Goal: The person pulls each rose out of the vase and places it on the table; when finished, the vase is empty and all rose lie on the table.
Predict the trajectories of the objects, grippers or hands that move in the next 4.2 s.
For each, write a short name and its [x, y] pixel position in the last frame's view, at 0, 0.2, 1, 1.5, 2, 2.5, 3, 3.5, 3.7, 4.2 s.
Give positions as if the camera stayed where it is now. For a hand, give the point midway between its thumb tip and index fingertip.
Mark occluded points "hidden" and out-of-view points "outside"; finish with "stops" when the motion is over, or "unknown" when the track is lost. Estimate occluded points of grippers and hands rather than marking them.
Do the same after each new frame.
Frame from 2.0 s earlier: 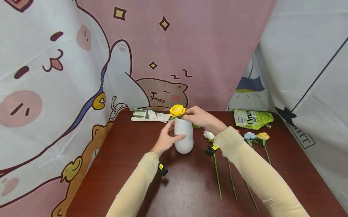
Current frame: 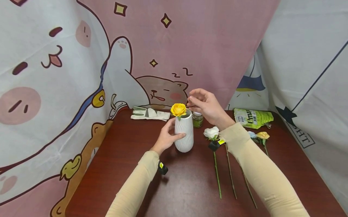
yellow rose with green stem: [178, 110] [178, 110] [181, 110] [184, 100] [201, 79] [216, 69] [237, 62] [256, 64] [256, 69] hidden
right hand: [194, 96] [192, 99] [186, 115] [186, 109] [199, 89] [212, 77] [231, 70] [250, 71] [253, 76] unknown

